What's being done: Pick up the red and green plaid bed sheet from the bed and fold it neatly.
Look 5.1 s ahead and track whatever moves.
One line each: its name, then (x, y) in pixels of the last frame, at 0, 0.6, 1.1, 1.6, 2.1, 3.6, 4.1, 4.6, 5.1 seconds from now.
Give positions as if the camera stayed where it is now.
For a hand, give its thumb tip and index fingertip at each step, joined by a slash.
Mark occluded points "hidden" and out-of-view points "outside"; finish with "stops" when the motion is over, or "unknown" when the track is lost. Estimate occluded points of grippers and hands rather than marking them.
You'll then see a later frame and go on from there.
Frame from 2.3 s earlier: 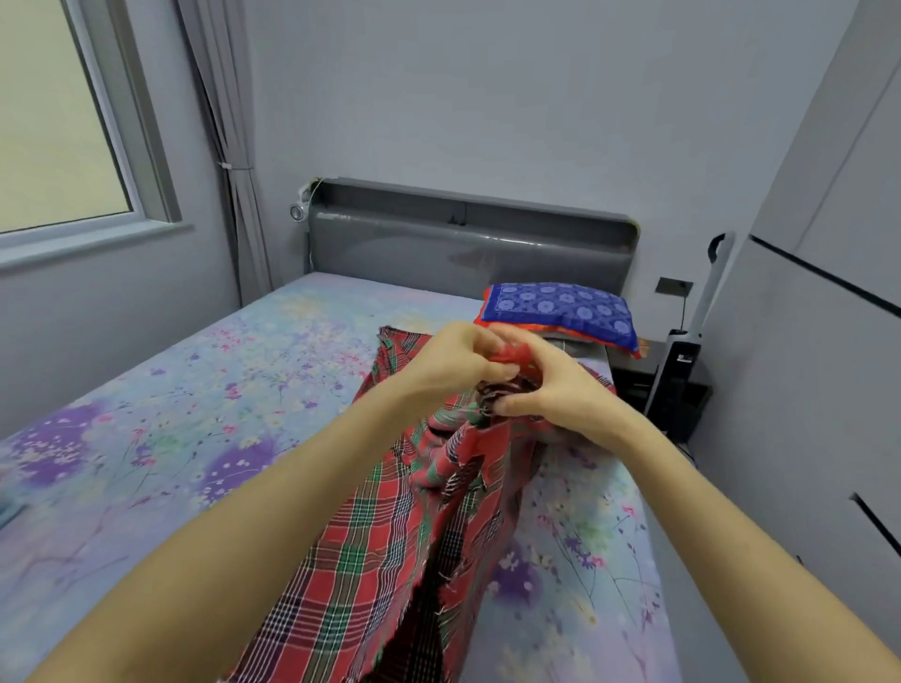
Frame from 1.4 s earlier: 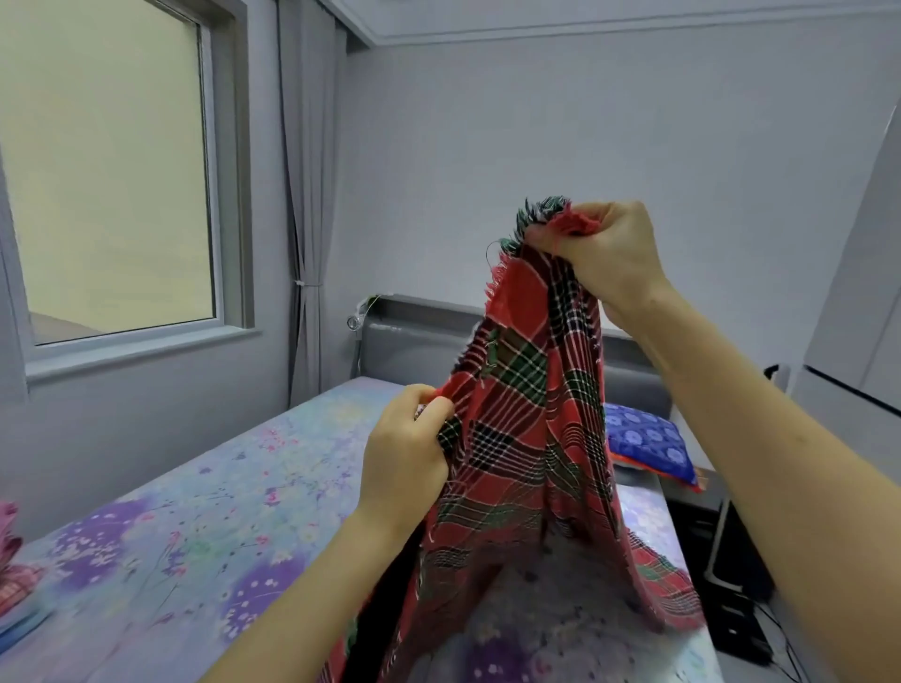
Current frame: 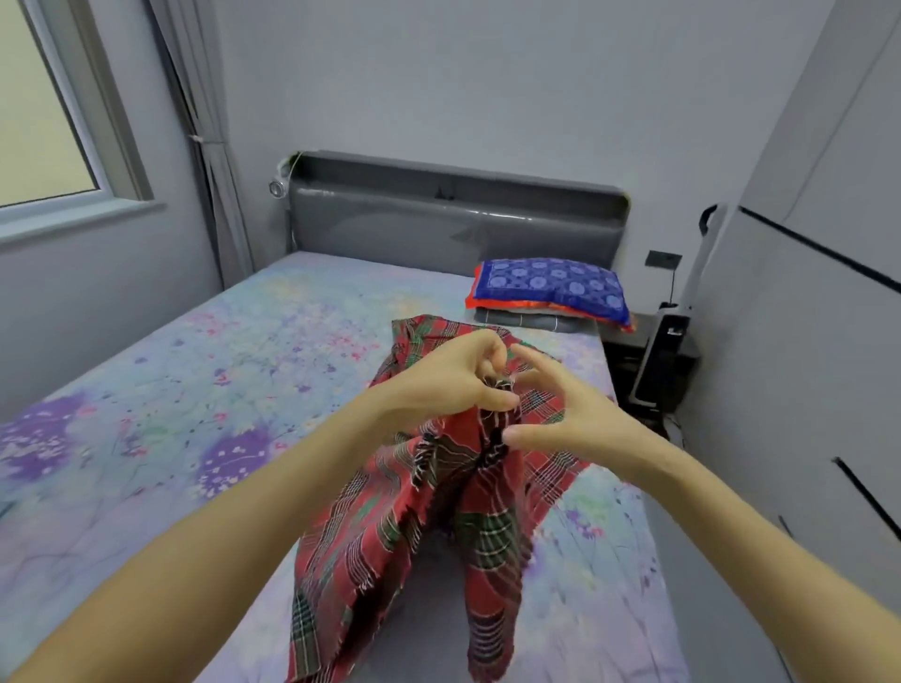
red and green plaid bed sheet: (436, 479) (416, 427) (416, 384) (296, 434) (204, 425) (298, 425) (333, 554) (349, 514) (438, 552)
left hand: (517, 398)/(499, 371) (408, 456)/(362, 436) (282, 500)/(291, 490) (40, 302)/(48, 288) outside (86, 461)/(111, 463) unknown
right hand: (495, 430)/(498, 356) (431, 317)/(460, 336) (482, 242)/(489, 262) (516, 389)/(517, 403) (460, 336)/(452, 302) (467, 595)/(448, 568) outside outside outside

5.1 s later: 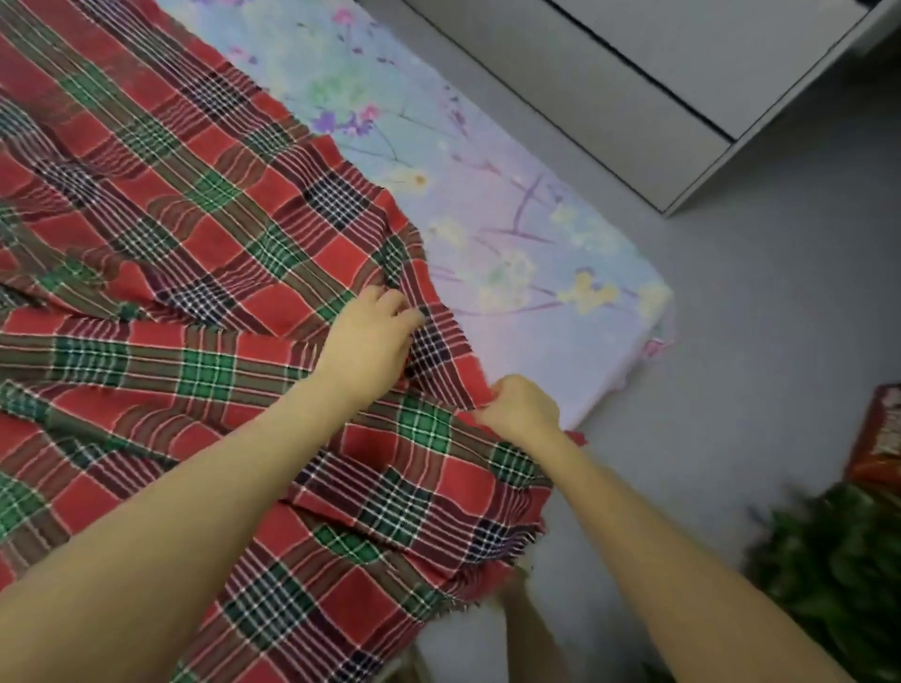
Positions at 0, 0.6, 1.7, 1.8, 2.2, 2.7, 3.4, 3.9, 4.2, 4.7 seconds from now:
red and green plaid bed sheet: (211, 352) (411, 405) (385, 425) (374, 423) (425, 409) (450, 416) (292, 260) (210, 343) (191, 290) (198, 200)
left hand: (394, 340)/(408, 324) (550, 333)/(546, 328) (394, 390)/(402, 378) (391, 379)/(389, 373) (528, 278)/(513, 280) (554, 339)/(539, 328) (449, 303)/(448, 303) (346, 296)/(332, 288) (208, 237)/(200, 238) (269, 96)/(260, 100)
right hand: (463, 409)/(488, 415) (586, 435)/(591, 428) (578, 435)/(577, 436) (590, 452)/(592, 454) (662, 491)/(659, 492) (628, 478)/(619, 476) (478, 308)/(483, 286) (469, 281)/(475, 277) (466, 289)/(469, 287) (363, 181)/(383, 179)

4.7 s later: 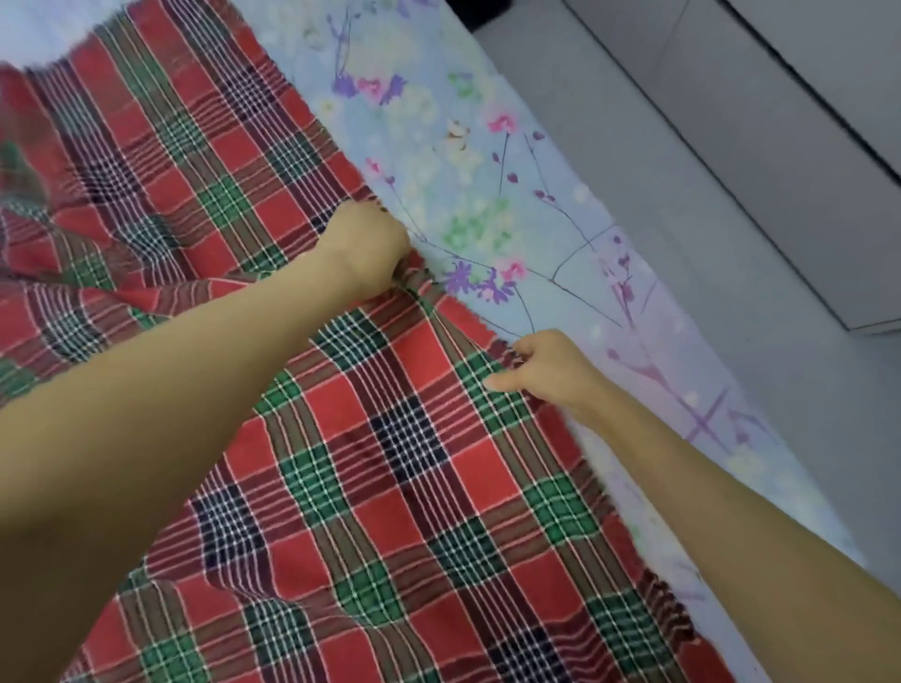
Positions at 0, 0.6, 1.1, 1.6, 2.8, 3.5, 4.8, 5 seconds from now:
red and green plaid bed sheet: (296, 408) (257, 326) (207, 342) (122, 365) (1, 330) (115, 274) (237, 157) (245, 168)
left hand: (391, 258)/(381, 258) (364, 246)/(368, 208) (185, 275)/(193, 258) (42, 355)/(53, 373) outside (149, 188)/(137, 174) outside (196, 14)/(167, 3)
right hand: (483, 386)/(508, 379) (489, 286)/(485, 294) (378, 251)/(373, 211) (330, 276)/(304, 236) (173, 207)/(168, 204) (385, 155)/(382, 109) (380, 143)/(358, 84) (378, 144)/(356, 82)

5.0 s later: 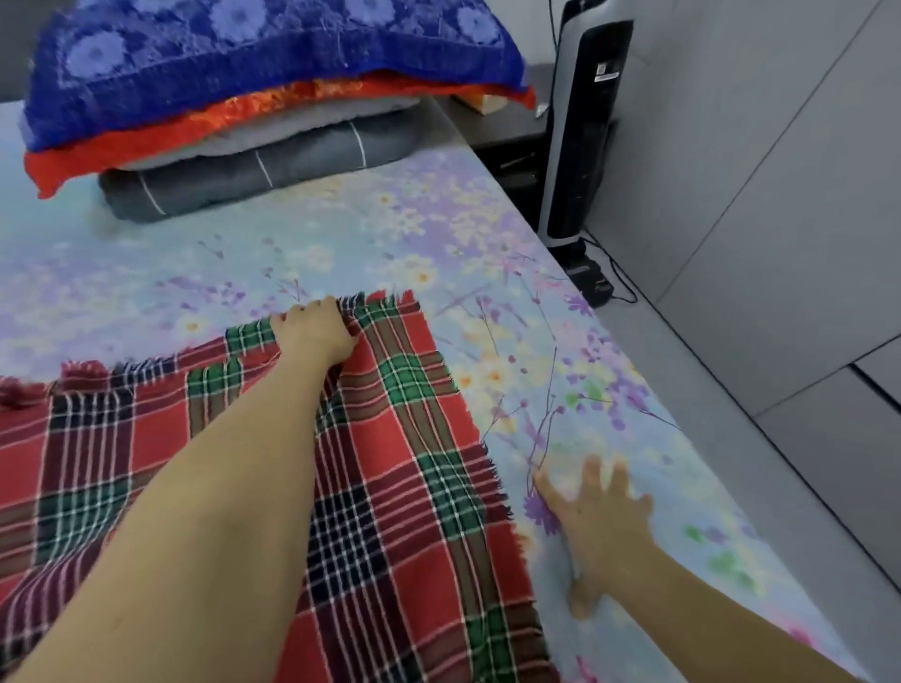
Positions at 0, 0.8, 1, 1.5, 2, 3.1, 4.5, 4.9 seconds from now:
red and green plaid bed sheet: (345, 521) outside outside hidden hidden hidden hidden hidden
left hand: (356, 336)/(326, 316) outside outside unknown
right hand: (560, 567)/(535, 460) (579, 581)/(557, 515) outside unknown

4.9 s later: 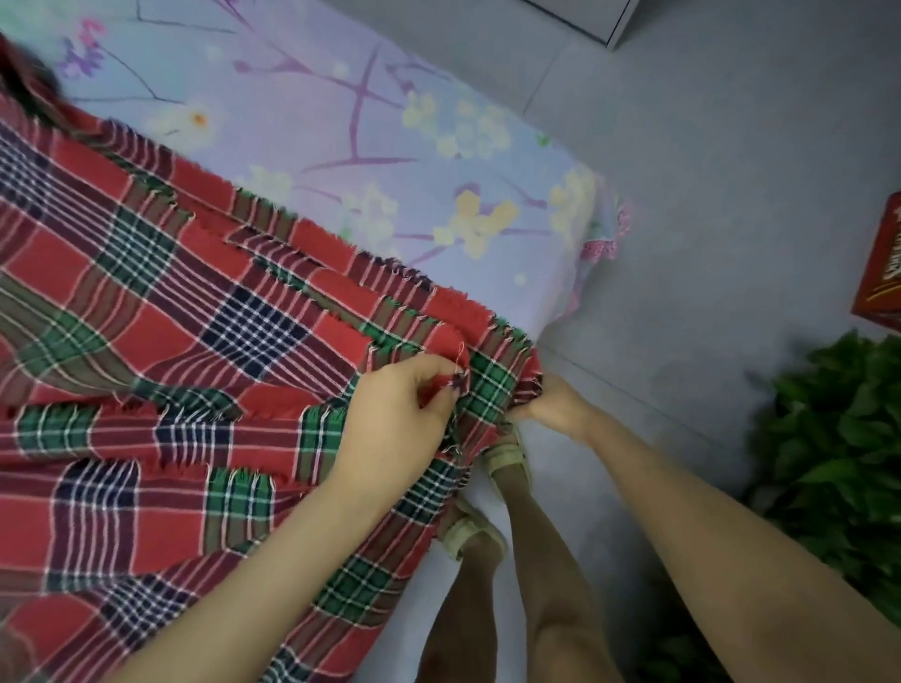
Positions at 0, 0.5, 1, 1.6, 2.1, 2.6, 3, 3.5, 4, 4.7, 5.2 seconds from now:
red and green plaid bed sheet: (211, 394) (115, 474) outside hidden hidden hidden hidden hidden hidden hidden hidden
left hand: (449, 382)/(461, 371) (410, 397)/(414, 392) (259, 563)/(258, 494) unknown
right hand: (504, 423)/(501, 404) (564, 505)/(564, 482) (484, 487)/(513, 499) unknown

